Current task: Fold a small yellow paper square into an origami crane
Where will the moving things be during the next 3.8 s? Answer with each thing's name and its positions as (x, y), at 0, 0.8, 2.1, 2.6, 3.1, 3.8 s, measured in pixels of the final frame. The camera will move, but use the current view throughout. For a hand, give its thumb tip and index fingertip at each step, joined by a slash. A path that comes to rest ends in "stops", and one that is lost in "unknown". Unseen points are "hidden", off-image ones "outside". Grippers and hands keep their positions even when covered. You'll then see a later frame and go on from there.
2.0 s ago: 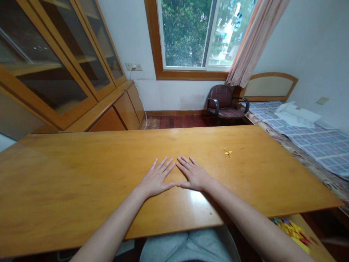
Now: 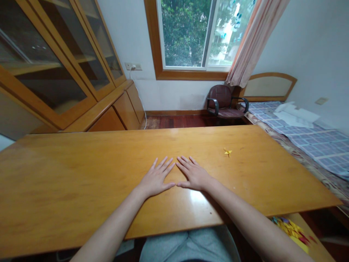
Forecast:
small yellow origami crane: (228, 153) (228, 153) (228, 155) (227, 156) (233, 163) (336, 221)
left hand: (174, 184)/(176, 164) (169, 177)/(172, 166) stops

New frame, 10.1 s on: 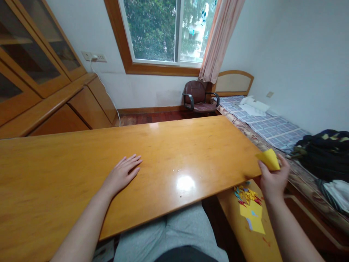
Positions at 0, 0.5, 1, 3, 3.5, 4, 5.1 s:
small yellow paper square: (269, 159) (184, 150) (155, 163) (92, 180) stops
left hand: (140, 169)/(143, 162) (139, 169)/(142, 163) (149, 163)/(151, 166) (194, 235)/(193, 202) (192, 239)/(199, 207) (191, 250)/(196, 211) (192, 248)/(197, 219)
right hand: (258, 162)/(276, 156) (184, 158)/(192, 141) (159, 170)/(161, 147) (187, 127)/(187, 128) stops

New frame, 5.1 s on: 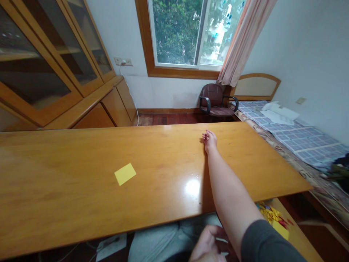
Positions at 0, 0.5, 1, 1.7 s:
left hand: outside/(224, 232) outside/(226, 243) outside/(223, 241) (217, 252)/(223, 225)

